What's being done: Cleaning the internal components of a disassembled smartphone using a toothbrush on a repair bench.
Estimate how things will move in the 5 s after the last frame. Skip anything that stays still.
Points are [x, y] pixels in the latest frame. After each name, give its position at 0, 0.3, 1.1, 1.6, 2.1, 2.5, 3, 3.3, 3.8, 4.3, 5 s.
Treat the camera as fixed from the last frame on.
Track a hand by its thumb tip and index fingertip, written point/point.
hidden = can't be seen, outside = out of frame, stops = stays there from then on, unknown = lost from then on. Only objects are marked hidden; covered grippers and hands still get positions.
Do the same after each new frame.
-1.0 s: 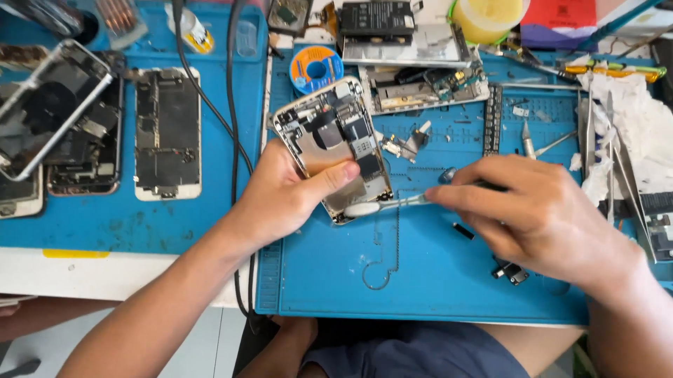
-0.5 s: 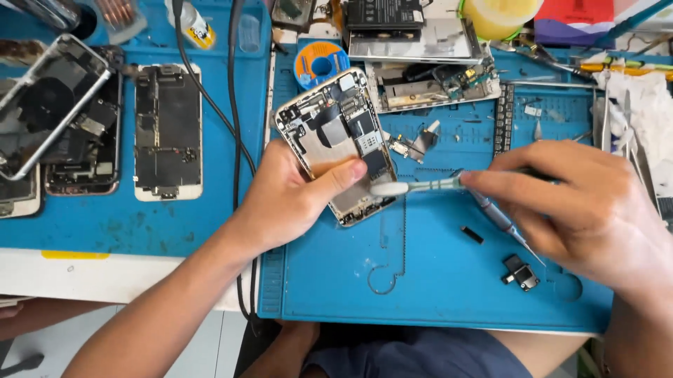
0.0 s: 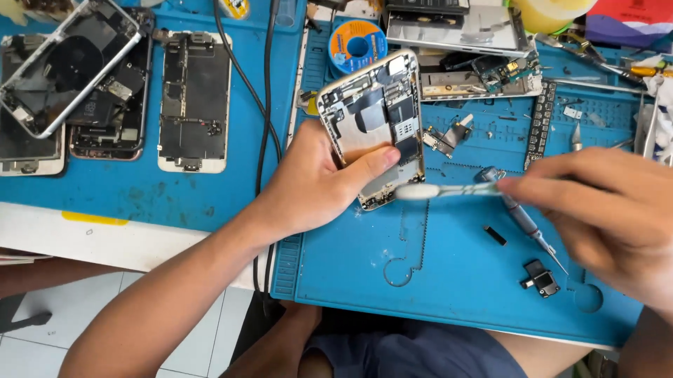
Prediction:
opened gold smartphone housing: [374, 128] [367, 132] [355, 122] [358, 128] [357, 133] [368, 144] [369, 146] [372, 149] [368, 144] stops
white and green toothbrush: [486, 189] [488, 197] [499, 157] [471, 178] [451, 194] [442, 201] [456, 200] [475, 199] [482, 187] [480, 187] [464, 199]
left hand: [397, 164]/[404, 155] [394, 158]/[390, 171] [374, 150]/[361, 179] [385, 152]/[388, 137] [387, 158]/[396, 141] [395, 167]/[401, 154] [396, 174]/[404, 164] [395, 178]/[400, 166] [394, 172]/[397, 163] [399, 167]/[403, 165] [398, 174]/[403, 166]
right hand: [548, 191]/[504, 187] [555, 187]/[511, 186] [550, 174]/[514, 163] [539, 173]/[493, 176] [516, 189]/[475, 188] [512, 202]/[468, 195] [505, 202]/[475, 194] [533, 193]/[492, 195] [538, 187]/[507, 185] [528, 192]/[502, 184] [506, 211]/[479, 201]

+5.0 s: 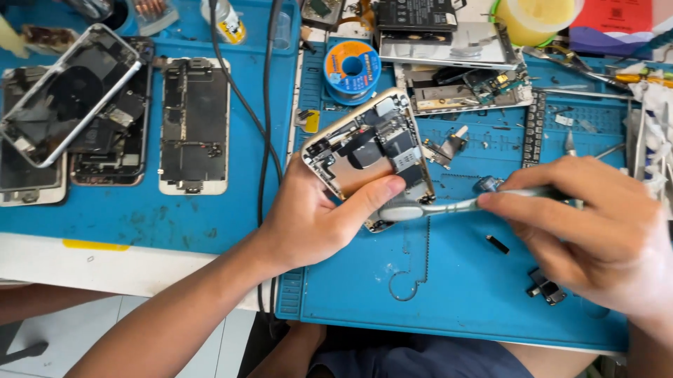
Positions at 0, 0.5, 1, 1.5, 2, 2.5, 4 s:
white and green toothbrush: [467, 206] [451, 221] [464, 224] [484, 213] [484, 201] [488, 213] [459, 212]
left hand: [400, 184]/[404, 175] [394, 183]/[404, 160] [395, 184]/[402, 167] [394, 177]/[401, 156] [398, 173]/[394, 186] [401, 172]/[402, 162] [394, 167]/[403, 153]
right hand: [510, 216]/[482, 207] [507, 229]/[469, 215] [515, 227]/[481, 212] [541, 222]/[497, 207] [528, 213]/[500, 201] [540, 215]/[509, 204] [512, 205]/[487, 201]

